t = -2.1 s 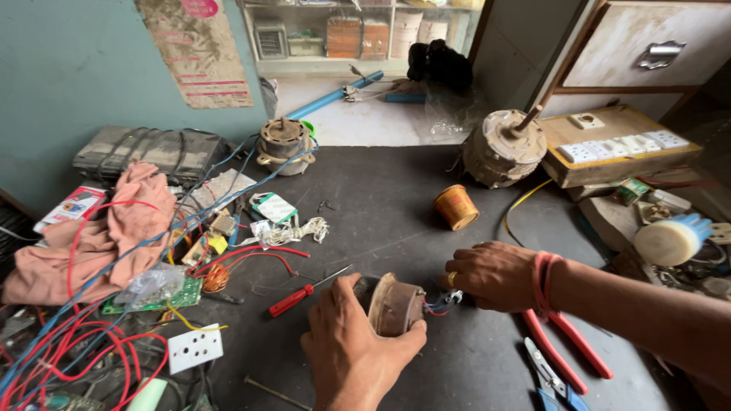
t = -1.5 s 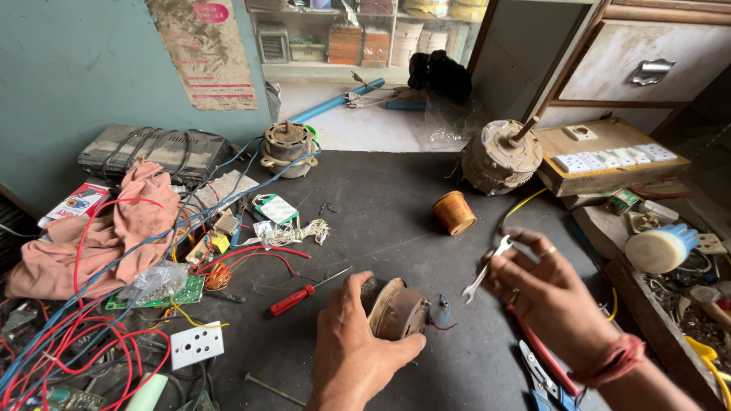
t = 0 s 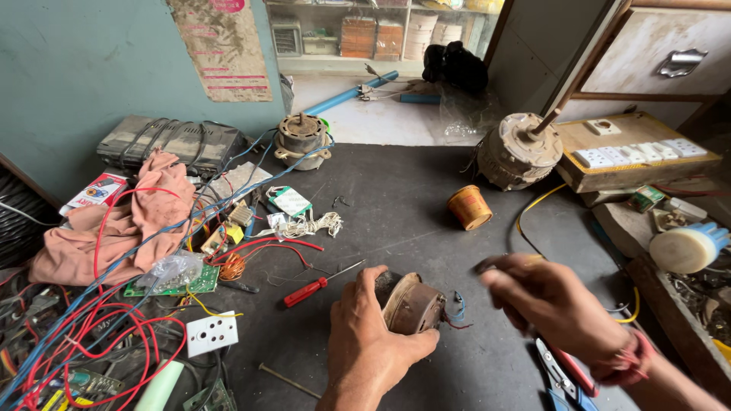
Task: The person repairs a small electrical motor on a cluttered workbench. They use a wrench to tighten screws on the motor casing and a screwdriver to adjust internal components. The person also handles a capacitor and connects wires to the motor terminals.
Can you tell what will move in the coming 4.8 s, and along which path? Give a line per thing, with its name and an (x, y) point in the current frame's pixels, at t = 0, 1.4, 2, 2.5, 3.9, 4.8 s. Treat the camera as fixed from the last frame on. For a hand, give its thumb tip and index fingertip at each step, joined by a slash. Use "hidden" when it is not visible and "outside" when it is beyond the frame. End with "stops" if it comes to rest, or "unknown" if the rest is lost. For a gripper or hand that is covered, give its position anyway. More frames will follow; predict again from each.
small rusty electric motor with short red and blue leads: (408, 304) (404, 305) (410, 302) (404, 309) (423, 319) (430, 312)
small silver open-ended wrench: (489, 267) (444, 275) (434, 286) (491, 328) hidden (492, 324)
long thin metal bolt: (289, 381) (289, 381) (289, 381) (289, 381) (438, 339) (533, 268)
left hand: (433, 337)/(379, 265) (429, 332)/(377, 265) (430, 323)/(379, 268) (430, 352)/(363, 287) (411, 363)/(407, 348) (467, 338)/(392, 303)
right hand: (492, 278)/(481, 271) (445, 287)/(440, 272) (459, 281)/(459, 312) (485, 338)/(496, 320) (461, 346)/(451, 318) (523, 291)/(521, 268)

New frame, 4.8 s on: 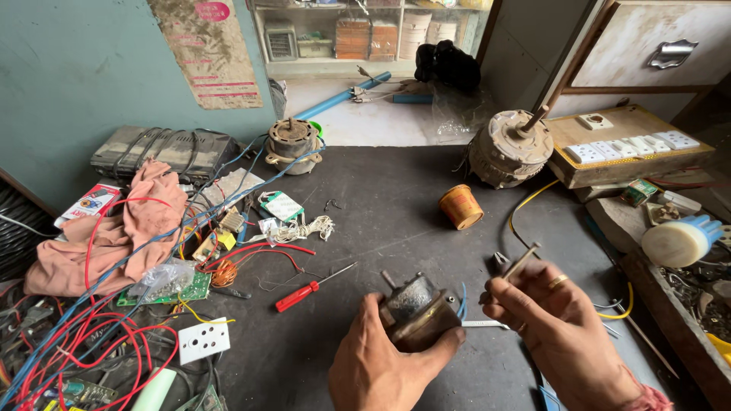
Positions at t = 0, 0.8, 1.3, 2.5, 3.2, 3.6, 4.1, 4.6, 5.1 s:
small rusty electric motor with short red and blue leads: (419, 314) (432, 332) (437, 330) (457, 311) (397, 316) (401, 318) (406, 329) (394, 323) (385, 315)
long thin metal bolt: (516, 267) (432, 331) hidden hidden hidden hidden hidden hidden hidden
left hand: (456, 339)/(384, 305) (444, 368)/(398, 272) (446, 344)/(403, 274) (485, 342)/(429, 268) (408, 357)/(388, 270) (410, 358)/(389, 276) (417, 391)/(379, 298) (410, 355)/(383, 290) (408, 335)/(359, 287)
right hand: (512, 290)/(512, 267) (449, 345)/(448, 309) (435, 350)/(429, 315) (526, 290)/(514, 291) (465, 320)/(453, 334) (460, 320)/(451, 338) (440, 337)/(442, 302) (466, 311)/(452, 275) (449, 299)/(446, 289)

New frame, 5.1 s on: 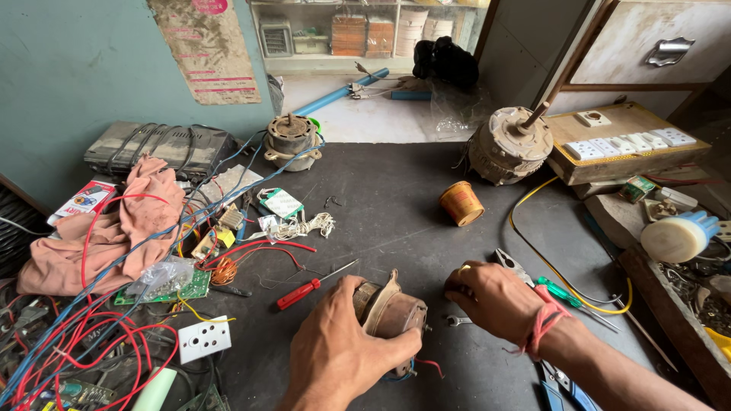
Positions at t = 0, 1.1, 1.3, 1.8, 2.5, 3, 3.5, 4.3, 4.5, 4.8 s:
small metal nut: (447, 296) (425, 303) (426, 304) hidden hidden hidden hidden hidden hidden hidden
left hand: (412, 332)/(361, 285) (429, 333)/(361, 294) (435, 332)/(364, 293) (425, 337)/(362, 289) (432, 336)/(364, 288) (429, 337)/(361, 285) (433, 340)/(359, 285) (438, 345)/(364, 289) (436, 344)/(366, 294) (432, 338)/(364, 289)
right hand: (451, 296)/(448, 286) (437, 304)/(429, 300) (433, 302)/(431, 313) (471, 288)/(443, 312) (469, 285)/(441, 329) (443, 306)/(436, 314) (461, 288)/(443, 311) (472, 280)/(447, 327) (467, 283)/(453, 334) (459, 293)/(451, 316)

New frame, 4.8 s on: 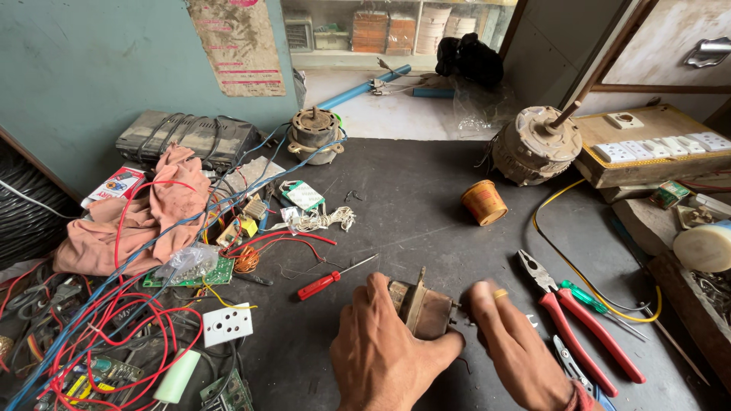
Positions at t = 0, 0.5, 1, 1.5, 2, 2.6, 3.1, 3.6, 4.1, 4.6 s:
small rusty electric motor with short red and blue leads: (419, 311) (421, 312) (425, 315) (433, 317) (433, 326) (437, 329) (430, 333) (417, 324) stops
left hand: (454, 334)/(386, 283) (453, 340)/(384, 284) (456, 340)/(389, 285) (462, 342)/(396, 287) (393, 303)/(381, 287) (398, 291)/(385, 300) (439, 313)/(398, 271) (431, 317)/(386, 272) (432, 327)/(389, 274) (424, 312)/(385, 269)
right hand: (480, 291)/(470, 315) (472, 296)/(470, 321) (472, 303)/(467, 309) (467, 298)/(460, 315) (468, 307)/(457, 303) (461, 316)/(460, 304) (456, 335)/(455, 304) (460, 304)/(458, 302) (476, 311)/(469, 288) (484, 295)/(492, 306)

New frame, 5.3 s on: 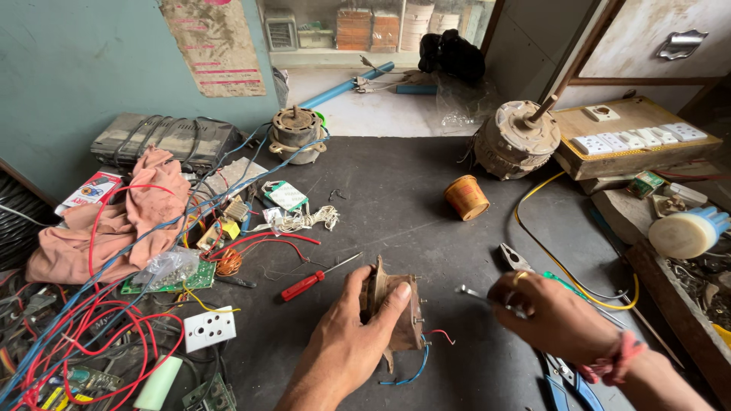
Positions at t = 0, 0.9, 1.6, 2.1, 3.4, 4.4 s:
small silver open-ended wrench: (491, 300) (384, 252) (377, 253) (399, 257) (458, 271) (430, 294)
left hand: (404, 290)/(363, 273) (405, 305)/(381, 279) (407, 305)/(378, 280) (406, 306)/(376, 274) (409, 313)/(380, 276) (421, 318)/(388, 278)
right hand: (488, 312)/(489, 294) (435, 251)/(424, 246) (436, 258)/(425, 245) (437, 257)/(427, 243) (467, 292)/(473, 276) (436, 308)/(437, 308)

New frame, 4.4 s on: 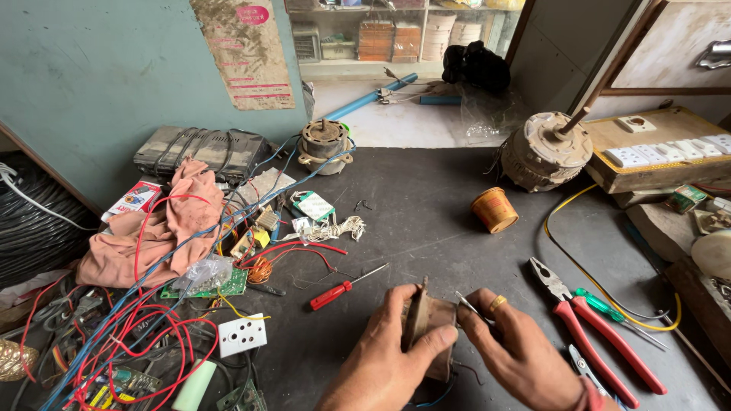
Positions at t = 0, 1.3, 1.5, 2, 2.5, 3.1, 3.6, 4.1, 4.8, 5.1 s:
small silver open-ended wrench: (476, 312) (456, 295) (452, 292) (456, 311) (449, 322) (461, 344) (449, 349) (457, 338) (469, 323) (460, 320)
left hand: (451, 331)/(416, 289) (437, 329)/(412, 289) (438, 327)/(413, 293) (433, 330)/(406, 294) (443, 321)/(412, 294) (436, 323)/(408, 291) (436, 324)/(406, 291) (440, 321)/(407, 286) (427, 306)/(409, 288) (427, 308)/(411, 292)
right hand: (465, 321)/(465, 321) (477, 296)/(444, 292) (458, 296)/(444, 292) (471, 316)/(468, 324) (457, 322)/(465, 346) (480, 350)/(471, 333) (460, 351)/(457, 340) unknown

